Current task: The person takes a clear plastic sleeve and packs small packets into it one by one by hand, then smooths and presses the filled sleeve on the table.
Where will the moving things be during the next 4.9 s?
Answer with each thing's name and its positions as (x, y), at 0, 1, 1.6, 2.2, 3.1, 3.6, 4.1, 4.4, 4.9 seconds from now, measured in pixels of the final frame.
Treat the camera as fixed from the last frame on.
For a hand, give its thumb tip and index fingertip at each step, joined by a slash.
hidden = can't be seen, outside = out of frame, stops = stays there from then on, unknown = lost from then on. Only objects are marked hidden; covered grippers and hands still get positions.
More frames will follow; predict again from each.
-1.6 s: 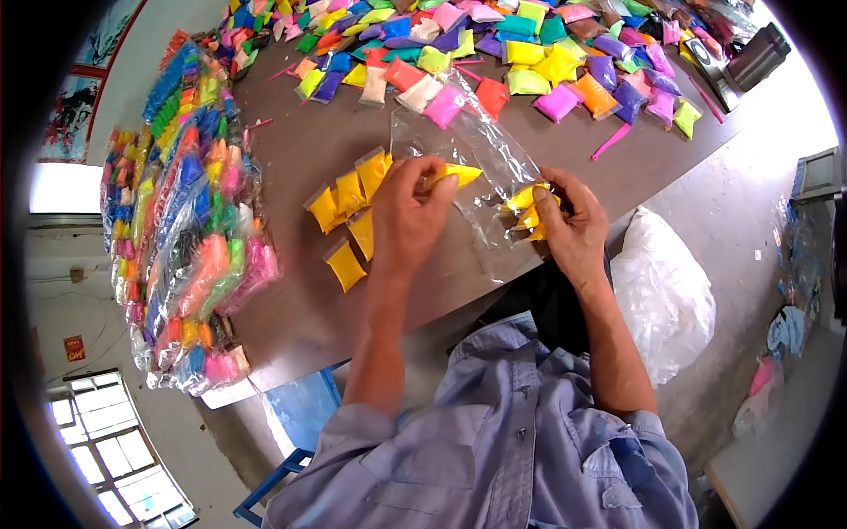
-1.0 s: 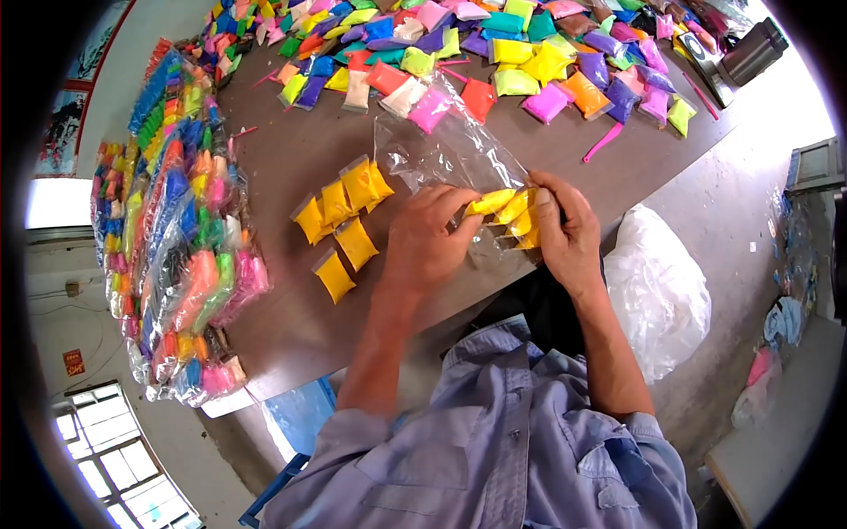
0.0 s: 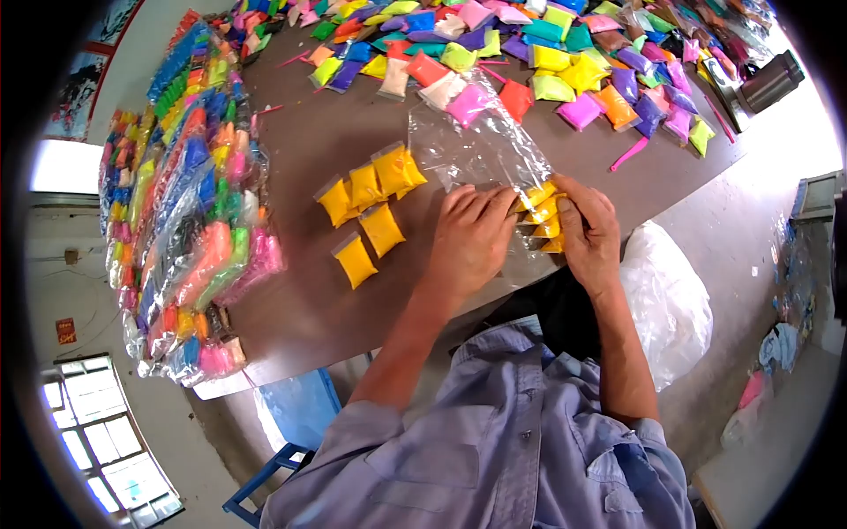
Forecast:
clear plastic sleeve: (490, 169) (492, 173) (492, 161) (490, 162) (498, 189) (504, 189) (505, 185) stops
yellow packet: (537, 196) (534, 199) (538, 197) (533, 199) (535, 224) (538, 223) stops
yellow packet: (355, 261) (454, 197) (523, 183) (529, 182) (528, 210) (533, 208) (537, 204) stops
yellow packet: (381, 229) (381, 229) (381, 229) (381, 229) (395, 264) (427, 216) (521, 188) (525, 191) (534, 187)
left hand: (512, 216)/(516, 194) (439, 209)/(424, 197) (504, 195)/(500, 182) (508, 200)/(510, 181) (394, 264)/(377, 240) (411, 225)/(398, 220) (499, 199)/(491, 193) (499, 201)/(499, 187) (511, 198)/(513, 182)
right hand: (562, 201)/(556, 182) (564, 204)/(558, 187) (566, 206)/(558, 183) (558, 204)/(550, 171) (557, 235)/(552, 206) (559, 234)/(557, 199) (557, 232)/(559, 193) (554, 233)/(561, 181) (550, 230)/(555, 177)

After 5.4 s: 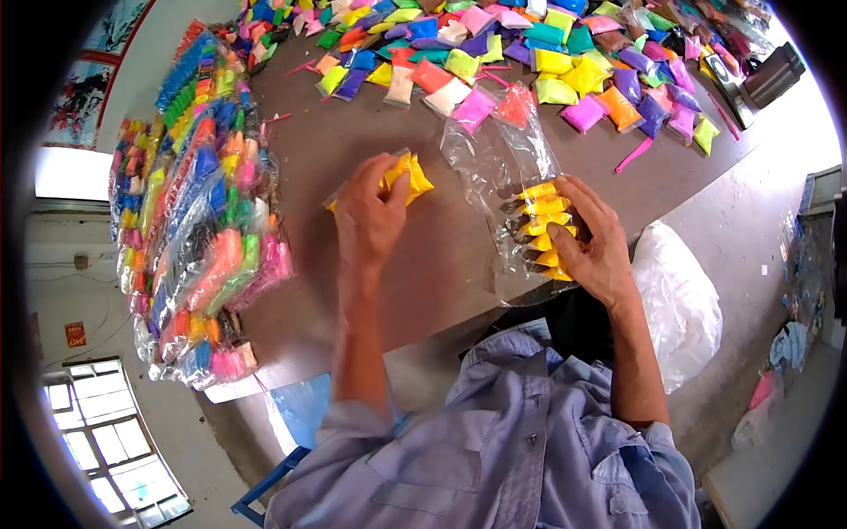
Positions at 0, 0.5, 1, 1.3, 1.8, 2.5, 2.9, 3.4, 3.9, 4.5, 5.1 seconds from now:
yellow packet: (398, 172) (395, 172) (481, 174) (521, 180) (538, 183) (536, 184) (537, 183) (538, 182) stops
yellow packet: (343, 207) (343, 207) (343, 207) (343, 207) (343, 207) (343, 207) (343, 207) (326, 211) (500, 171) (529, 170) (540, 167)
left hand: (403, 175)/(397, 159) (398, 177)/(386, 153) (482, 178)/(460, 169) (512, 186)/(493, 175) (516, 195)/(518, 179) (451, 201)/(444, 188) (317, 214)/(309, 207) (332, 222)/(317, 204) (489, 176)/(481, 163) (504, 179)/(506, 165) (514, 176)/(521, 162)

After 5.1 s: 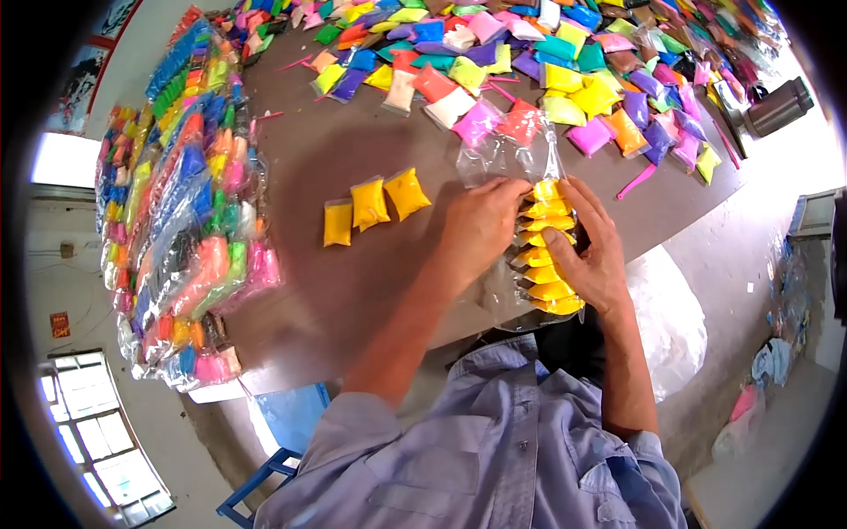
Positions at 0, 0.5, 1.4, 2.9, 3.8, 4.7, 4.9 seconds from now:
clear plastic sleeve: (527, 218) (523, 226) (512, 239) stops
yellow packet: (540, 257) (537, 261) (520, 282) stops
yellow packet: (540, 239) (537, 244) (518, 264) stops
yellow packet: (548, 225) (543, 229) (526, 249) (524, 247) (525, 248) (519, 247) (517, 248)
yellow packet: (547, 209) (542, 215) (528, 233) stops
yellow packet: (544, 192) (537, 198) (526, 215) (532, 215) stops
yellow packet: (368, 202) (368, 201) (505, 199) (527, 194) (530, 197) stops
yellow packet: (406, 193) (406, 193) (406, 193) (410, 202) (509, 179) (530, 176) (529, 177)
left hand: (516, 198)/(525, 185) (358, 205)/(347, 187) (487, 219)/(484, 199) (403, 200)/(395, 180) (493, 189)/(495, 165) (465, 182)/(464, 157) (379, 185)/(373, 165)
right hand: (550, 233)/(563, 187) (547, 239)/(560, 189) (532, 257)/(545, 207) (531, 245)/(552, 191) (531, 246)/(553, 182) (529, 246)/(551, 172) (529, 247)/(550, 174)

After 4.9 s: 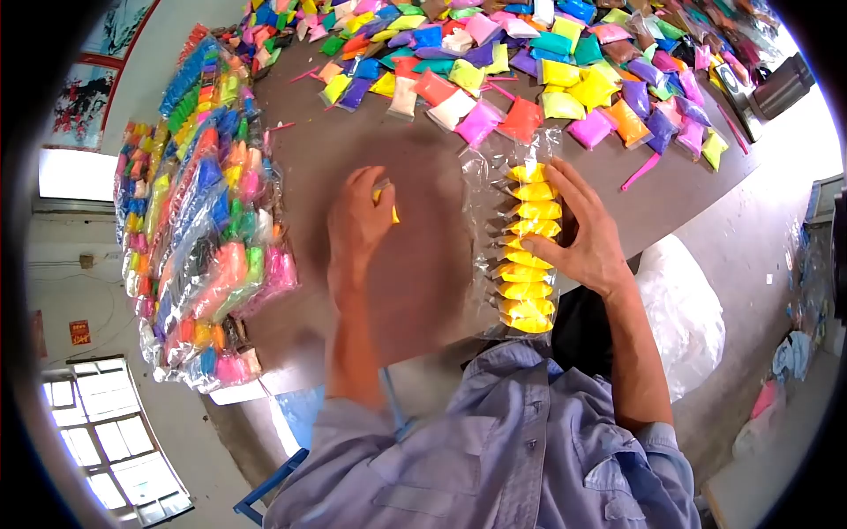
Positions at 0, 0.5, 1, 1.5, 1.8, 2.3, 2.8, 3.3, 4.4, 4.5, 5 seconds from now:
yellow packet: (529, 173) (530, 185) (530, 184) (532, 184) (532, 183) (535, 184) (539, 188) stops
yellow packet: (386, 205) (383, 231) (438, 193) (485, 160) (502, 170) (528, 169) (537, 173) (531, 174) (542, 173) stops
yellow packet: (348, 226) (348, 226) (348, 226) (348, 226) (348, 226) (348, 226) (348, 226) (351, 227) (528, 160) (528, 159) (540, 163)
left hand: (387, 188)/(380, 169) (389, 231)/(376, 207) (428, 201)/(417, 194) (469, 158)/(465, 152) (474, 170)/(475, 158) (501, 172)/(508, 163) (513, 178)/(521, 166) (348, 218)/(335, 206) (494, 160)/(500, 155) (491, 160)/(499, 153) (504, 170)/(521, 156)
right hand: (532, 242)/(550, 169) (536, 241)/(553, 181) (538, 234)/(555, 180) (538, 228)/(556, 175) (542, 208)/(558, 164) stops

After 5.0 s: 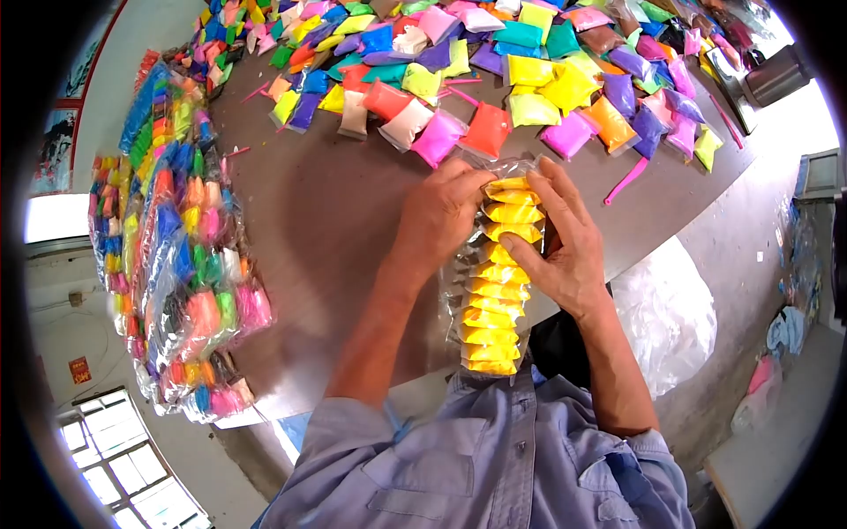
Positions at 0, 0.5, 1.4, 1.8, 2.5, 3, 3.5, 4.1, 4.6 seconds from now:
clear plastic sleeve: (495, 266) (489, 275) (445, 292) (400, 309) (393, 303) (410, 294) (423, 290) (405, 312) (410, 306)
yellow packet: (488, 319) (483, 332) (437, 331) (364, 362) hidden hidden hidden hidden (394, 345)
yellow packet: (494, 304) (486, 315) (439, 318) (369, 353) hidden hidden hidden hidden (403, 336)
yellow packet: (498, 290) (492, 302) (446, 308) (377, 348) hidden hidden hidden hidden (413, 324)
yellow packet: (500, 274) (497, 288) (451, 296) hidden hidden hidden hidden hidden (424, 314)
yellow packet: (499, 254) (501, 271) (457, 285) hidden hidden (412, 314) hidden hidden (438, 301)
yellow packet: (511, 233) (504, 252) (465, 273) (442, 289) (395, 319) (421, 304) hidden hidden (448, 284)
yellow packet: (512, 213) (513, 232) (468, 256) (445, 274) (398, 309) (426, 290) hidden hidden (456, 269)
yellow packet: (513, 197) (514, 215) (473, 240) (449, 260) (401, 299) (433, 279) hidden hidden (465, 255)
yellow packet: (510, 184) (511, 193) (476, 228) (452, 248) (404, 288) (441, 265) (464, 245) stops
left hand: (469, 192)/(488, 174) (428, 270)/(413, 243) (370, 313)/(364, 312) (342, 293)/(339, 289) (343, 288)/(340, 286) (343, 286)/(339, 285) (340, 289)/(336, 286) (416, 348)/(379, 314) (424, 349)/(368, 307)
right hand: (512, 236)/(531, 176) (510, 233)/(534, 177) (491, 267)/(510, 209) (397, 372)/(355, 334) (382, 381)/(338, 343) (389, 388)/(341, 356) (404, 324)/(390, 304) (410, 313)/(379, 297) (489, 248)/(483, 223)

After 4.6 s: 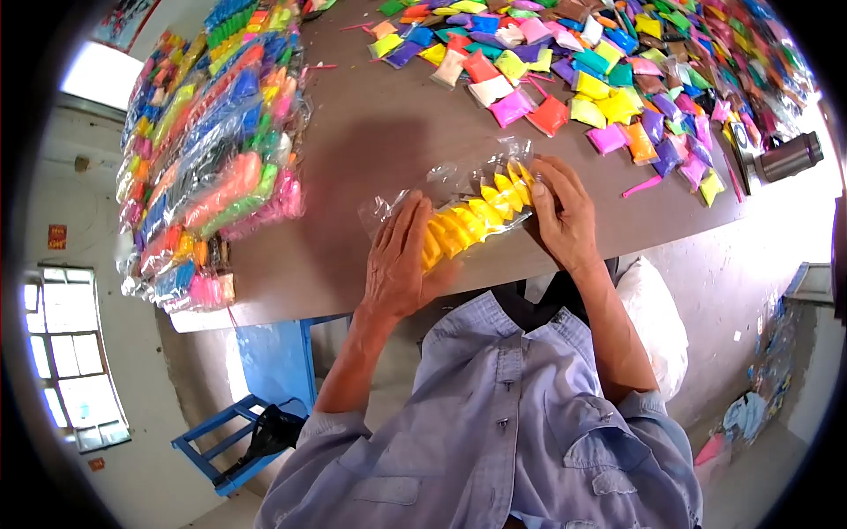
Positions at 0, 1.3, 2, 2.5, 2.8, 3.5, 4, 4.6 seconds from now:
clear plastic sleeve: (459, 212) (466, 211) (459, 213) (469, 208) (472, 207) stops
yellow packet: (468, 222) (477, 221) (465, 223) (478, 219) (481, 219) (483, 213) hidden hidden
yellow packet: (498, 202) (503, 201) (492, 210) (503, 199) (505, 200) (508, 198) (517, 206) hidden
left hand: (454, 257)/(424, 201) (455, 266)/(423, 211) (431, 276)/(407, 225) (457, 263)/(433, 207) (478, 252)/(452, 194) (491, 237)/(470, 190) (514, 224)/(505, 184) (527, 217)/(515, 170)
right hand: (537, 185)/(537, 167) (540, 186)/(544, 170) (539, 185)/(543, 168) (542, 186)/(545, 169) (542, 186)/(545, 171) (546, 184)/(547, 169) (555, 182)/(552, 169) (561, 183)/(554, 168)

